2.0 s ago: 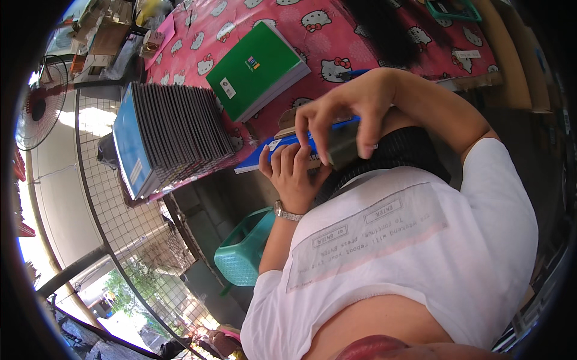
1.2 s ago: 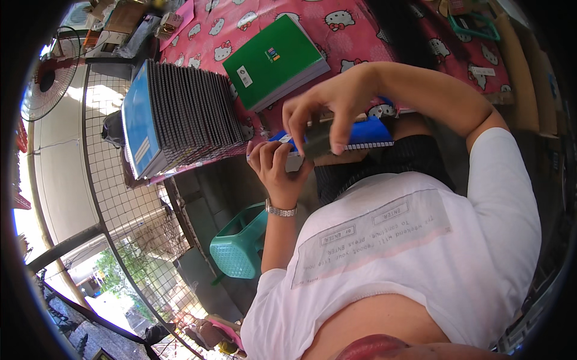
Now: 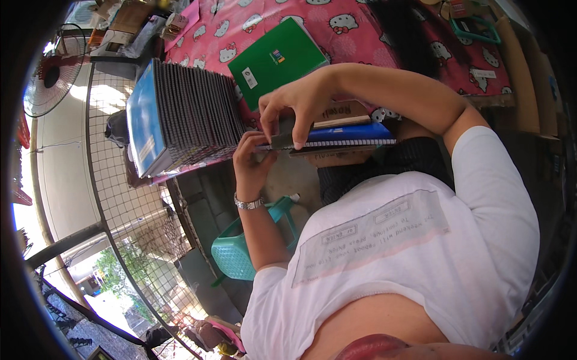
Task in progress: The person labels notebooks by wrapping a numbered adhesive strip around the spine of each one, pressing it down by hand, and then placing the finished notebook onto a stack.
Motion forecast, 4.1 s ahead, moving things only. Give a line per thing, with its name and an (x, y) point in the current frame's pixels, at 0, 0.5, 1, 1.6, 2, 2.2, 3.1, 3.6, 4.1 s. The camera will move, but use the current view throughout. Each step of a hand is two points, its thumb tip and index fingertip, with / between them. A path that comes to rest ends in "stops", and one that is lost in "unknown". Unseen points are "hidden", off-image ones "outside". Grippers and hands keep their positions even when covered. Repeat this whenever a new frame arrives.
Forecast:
dark blue notebook: (332, 137) (328, 134) (323, 126) (341, 114) (336, 108) (332, 105) (87, 170) (143, 118) (145, 118)
dark rubber pad: (283, 135) (304, 56) (370, 41) stops
blue-handled pliers: (385, 97) (385, 97) (369, 87) (266, 161) (263, 162) (266, 161) (368, 92) (372, 88) (372, 88)
left hand: (274, 155)/(268, 140) (270, 148)/(262, 135) (263, 131)/(257, 119) (259, 125)/(259, 112) (258, 126)/(257, 120) (255, 127)/(255, 123) (78, 95)/(81, 94) (137, 133)/(129, 130) (293, 77)/(287, 62)
right hand: (298, 153)/(273, 148) (310, 76)/(303, 58) (365, 93)/(370, 73) (280, 160)/(276, 133) (275, 155)/(275, 134) (269, 152)/(271, 133) (361, 91)/(353, 73) (404, 95)/(401, 89) (397, 55)/(390, 41)

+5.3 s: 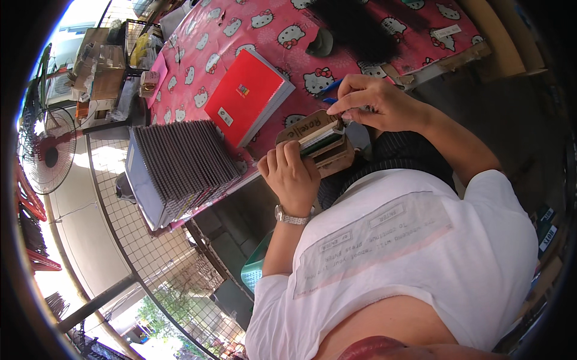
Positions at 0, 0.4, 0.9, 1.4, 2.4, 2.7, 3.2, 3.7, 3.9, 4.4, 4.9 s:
green notebook: (317, 141) (318, 144) (330, 138) (285, 166) (282, 166) (282, 169) (294, 170) (321, 152) (349, 140) (329, 149) (325, 146)
dark rubber pad: (320, 43) (320, 43) (320, 43) (312, 55) (321, 150) (318, 157) (290, 155) (277, 179) (304, 170) (277, 160) (283, 88)
left hand: (304, 153)/(297, 143) (320, 147)/(301, 140) (334, 151)/(329, 139) (335, 157)/(314, 147) (320, 168)/(296, 162) (301, 173)/(276, 169) (297, 183)/(273, 181) (277, 189)/(258, 184) (293, 182)/(278, 173) (287, 183)/(274, 173) (276, 176)/(265, 168)
right hand: (348, 116)/(332, 112) (358, 133)/(336, 132) (349, 143)/(333, 127) (320, 73)/(306, 57) (347, 166)/(317, 166) (333, 162)/(304, 167) (314, 172)/(291, 169) (301, 193)/(277, 193) (319, 179)/(292, 178) (307, 186)/(280, 187) (294, 99)/(278, 88)

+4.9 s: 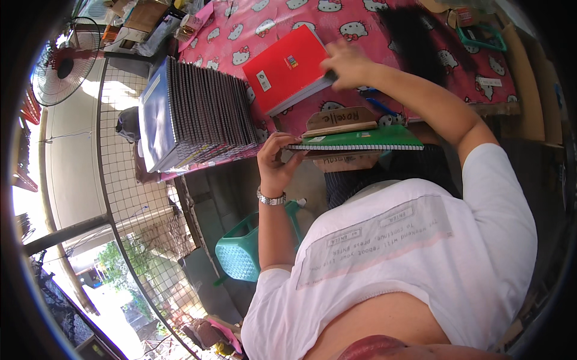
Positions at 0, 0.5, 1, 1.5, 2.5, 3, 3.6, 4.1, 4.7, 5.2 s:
green notebook: (359, 140) (351, 127) (311, 99) (300, 46) (135, 110) (155, 116) stops
red notebook: (288, 68) (288, 68) (288, 68) (288, 68) (288, 68) (288, 68) (295, 57) (289, 60) (341, 130) (374, 126)
dark rubber pad: (331, 74) (359, 56) stops
blue-handled pliers: (377, 101) (373, 93) (322, 177) (266, 148) (373, 92) (387, 99) stops
left hand: (303, 153)/(297, 141) (300, 127)/(296, 114) (265, 88)/(261, 90) (246, 82)/(239, 78) (118, 157)/(122, 152) (144, 163)/(149, 166) (317, 84)/(314, 71) (304, 79)/(306, 68) (306, 120)/(326, 110) (361, 133)/(360, 120)
right hand: (339, 88)/(328, 72) (377, 118)/(364, 92) (340, 123)/(319, 64) (294, 122)/(263, 79) (375, 99)/(368, 83) (422, 41)/(429, 35) (448, 24)/(448, 18) (439, 25)/(428, 17) (454, 61)/(442, 44) (391, 131)/(374, 116)

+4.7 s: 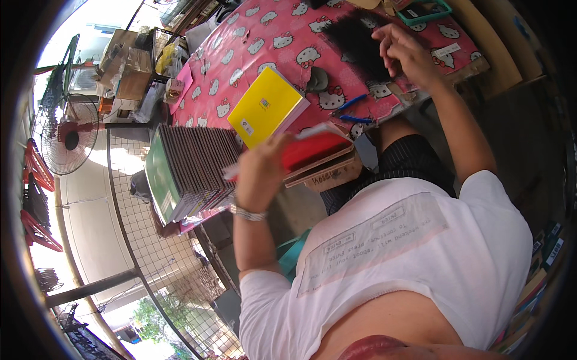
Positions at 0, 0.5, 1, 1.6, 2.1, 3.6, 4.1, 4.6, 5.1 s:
red notebook: (302, 151) (333, 137) (336, 138) (309, 153) (305, 155) (297, 163) (305, 155) (300, 160) (335, 147)
dark rubber pad: (316, 80) (316, 80) (316, 80) (316, 80) (316, 95) (315, 151) (286, 159) (273, 162) (303, 155)
left hand: (276, 152)/(289, 138) (329, 148)/(324, 137) (330, 150)/(327, 141) (342, 153)/(337, 142) (340, 164)/(337, 153) (316, 172)/(300, 164) (286, 179)/(273, 176) (276, 187)/(265, 182) (292, 179)/(281, 170)
right hand: (387, 49)/(372, 39) (348, 137)/(333, 130) (351, 128)/(341, 127) (349, 147)/(325, 132) (325, 103)/(314, 96) (335, 160)/(309, 161) (303, 168)/(286, 167) (288, 170)/(272, 171) (318, 167)/(293, 171)

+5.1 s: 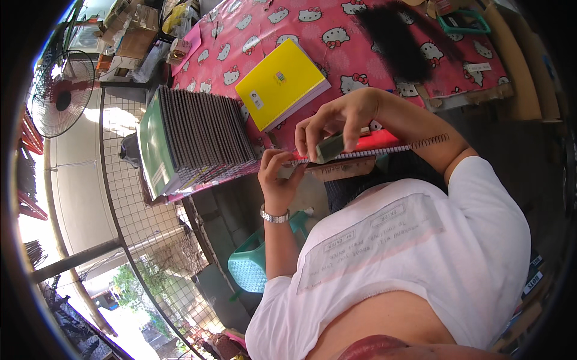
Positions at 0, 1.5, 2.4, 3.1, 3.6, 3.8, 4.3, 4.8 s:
red notebook: (362, 144) (336, 131) (53, 182) (160, 140) (155, 143) stops
dark rubber pad: (330, 148) (366, 62) stops
blue-handled pliers: hidden (323, 140) (359, 100) (373, 109) stops
left hand: (302, 166)/(293, 155) (295, 123)/(294, 113) (67, 206)/(62, 200) (154, 126)/(146, 117) (138, 150)/(132, 148) (225, 83)/(213, 73) (298, 98)/(297, 89) (294, 96)/(296, 87)
right hand: (341, 162)/(311, 160) (335, 150)/(320, 106) (367, 110)/(356, 86) (403, 37)/(403, 27) (391, 39)/(394, 30) (400, 38)/(407, 33) (402, 22)/(402, 22) (378, 43)/(371, 36)

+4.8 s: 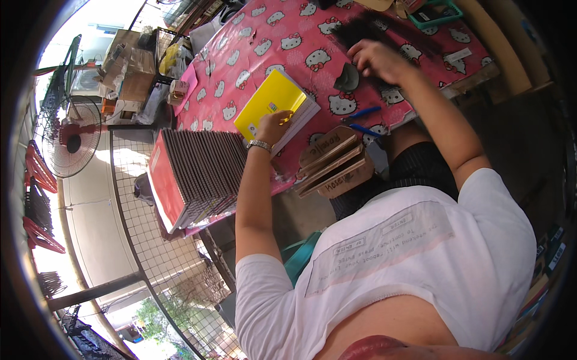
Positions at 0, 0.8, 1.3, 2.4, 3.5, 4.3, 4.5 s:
yellow notebook: (270, 104) (267, 108) (315, 157) (300, 179) (312, 177) (304, 173) (303, 170)
dark rubber pad: (347, 78) (347, 78) (347, 78) (347, 78) (341, 84) (357, 111) (356, 84)
black spiral coil: (383, 79) (389, 87) (394, 93) (386, 134) (386, 128) (385, 121) (391, 118)
left hand: (290, 121)/(291, 113) (291, 113)/(287, 103) (286, 146)/(297, 133) (348, 150)/(340, 152) (361, 157)/(358, 151) (351, 143)/(348, 133) (348, 133)/(344, 126)
right hand: (356, 57)/(349, 52) (298, 92)/(296, 86) (372, 64)/(357, 59) (370, 134)/(358, 135) (344, 96)/(336, 77) (362, 120)/(347, 107) (349, 92)/(346, 77)

